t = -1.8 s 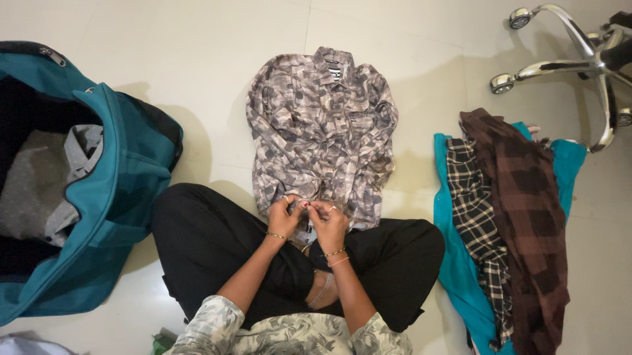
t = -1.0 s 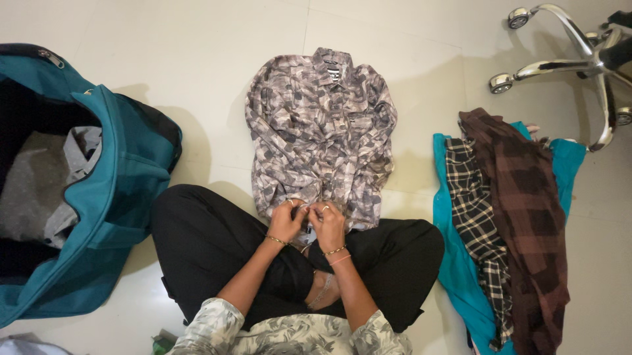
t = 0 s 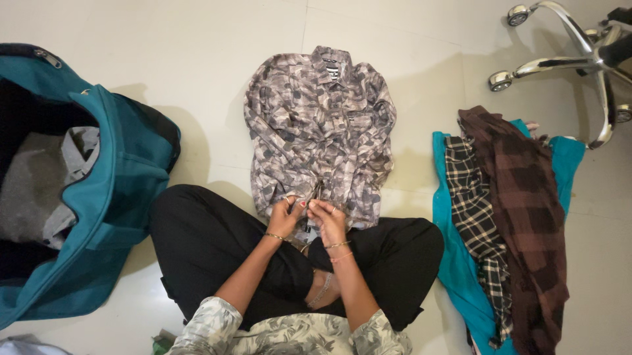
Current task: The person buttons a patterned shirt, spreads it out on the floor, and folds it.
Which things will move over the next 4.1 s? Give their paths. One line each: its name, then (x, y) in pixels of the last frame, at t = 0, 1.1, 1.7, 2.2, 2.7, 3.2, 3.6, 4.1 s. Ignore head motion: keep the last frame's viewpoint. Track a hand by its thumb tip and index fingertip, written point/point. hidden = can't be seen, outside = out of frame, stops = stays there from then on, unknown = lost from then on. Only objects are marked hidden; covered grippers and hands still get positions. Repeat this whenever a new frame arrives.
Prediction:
grey-mauve patterned shirt: (319, 139) (322, 141) (320, 152) (326, 151) (323, 160) (319, 171) (316, 179) (320, 192)
left hand: (303, 203)/(305, 204) (299, 198)/(296, 200) (210, 152)/(199, 135) (145, 133)/(140, 117) (211, 116)/(216, 108) (285, 173)/(275, 134) (278, 157)/(265, 159) (304, 150)/(306, 139)
right hand: (315, 206)/(312, 202) (311, 206)/(314, 198) (373, 181)/(373, 182) (507, 199)/(511, 192) (469, 188)/(477, 195) (373, 166)/(389, 161) (381, 163)/(386, 158) (373, 185)/(377, 172)

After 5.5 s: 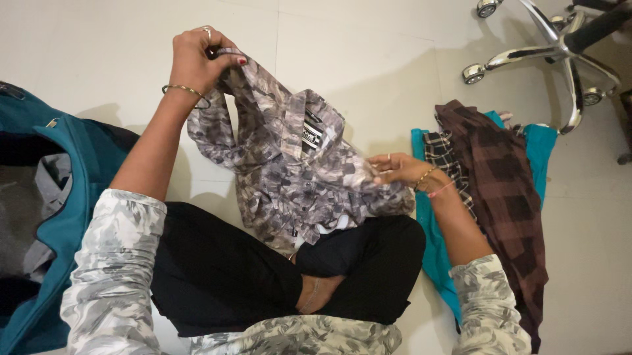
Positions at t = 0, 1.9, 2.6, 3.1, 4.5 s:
grey-mauve patterned shirt: (301, 173) (322, 123) (295, 143) (284, 137) (282, 138)
right hand: (378, 180)/(369, 163) (343, 178)/(342, 170) (320, 181)/(324, 174) (365, 192)/(378, 170) (379, 212)/(381, 209)

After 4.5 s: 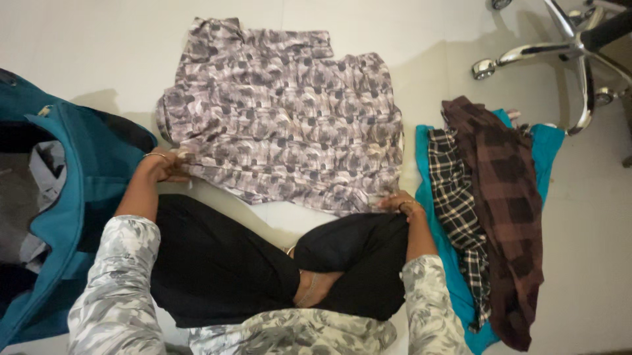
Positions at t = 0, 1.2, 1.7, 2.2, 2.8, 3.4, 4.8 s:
grey-mauve patterned shirt: (286, 128) (282, 127) (280, 115) (290, 41) (288, 108) (288, 110) (283, 140)
left hand: (184, 160)/(181, 159) (159, 148)/(152, 146) (158, 53)/(150, 32) unknown
right hand: (382, 207)/(384, 204) (432, 179)/(435, 181) (438, 95)/(436, 98) (518, 108)/(512, 100) (399, 175)/(397, 181) (397, 187)/(395, 189) (418, 191)/(422, 199)

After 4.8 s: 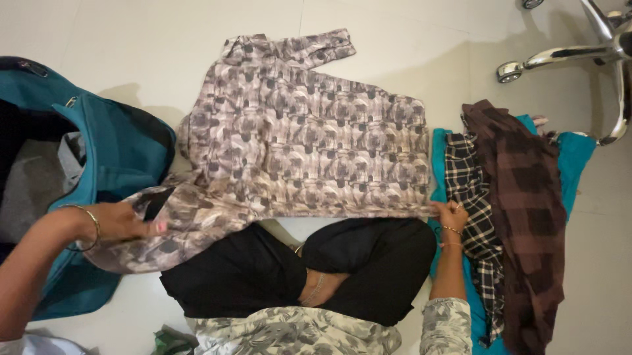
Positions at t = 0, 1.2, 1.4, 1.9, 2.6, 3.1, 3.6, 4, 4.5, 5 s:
grey-mauve patterned shirt: (299, 143) (295, 146) (295, 146) (297, 138) (297, 130) (305, 147) (304, 144) (303, 146) (305, 141) (303, 140)
left hand: (155, 231)/(143, 225) (181, 192)/(194, 183) (182, 191)/(191, 185) (186, 170)/(187, 161) (170, 126)/(172, 125) (189, 162)/(189, 159) (172, 246)/(157, 204) (142, 245)/(135, 236) (132, 128)/(129, 133) (216, 104)/(206, 96)
right hand: (435, 198)/(439, 207) (420, 211)/(422, 209) (420, 211)/(429, 208) (428, 185)/(432, 181) (421, 171)/(432, 173) (422, 179)/(434, 180) (424, 179)/(436, 183) (420, 180)/(433, 178) (402, 187)/(407, 171) (398, 173)/(406, 165)

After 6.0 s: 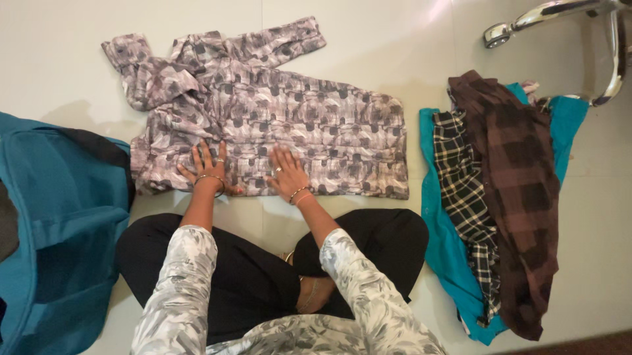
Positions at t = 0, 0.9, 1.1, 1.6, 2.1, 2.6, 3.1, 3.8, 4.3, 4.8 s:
left hand: (244, 195)/(222, 142) (165, 166)/(149, 156) (167, 159)/(152, 154) (164, 149)/(146, 150) (155, 153)/(143, 153) (154, 151)/(150, 154) (161, 171)/(144, 171) (160, 154)/(151, 153) (228, 170)/(223, 165) (268, 196)/(247, 159)
right hand: (267, 176)/(274, 149) (384, 162)/(392, 151) (386, 158)/(395, 147) (390, 155)/(402, 147) (392, 162)/(400, 156) (403, 161)/(408, 159) (396, 170)/(399, 170) (403, 166)/(412, 163) (321, 168)/(316, 158) (287, 188)/(294, 161)

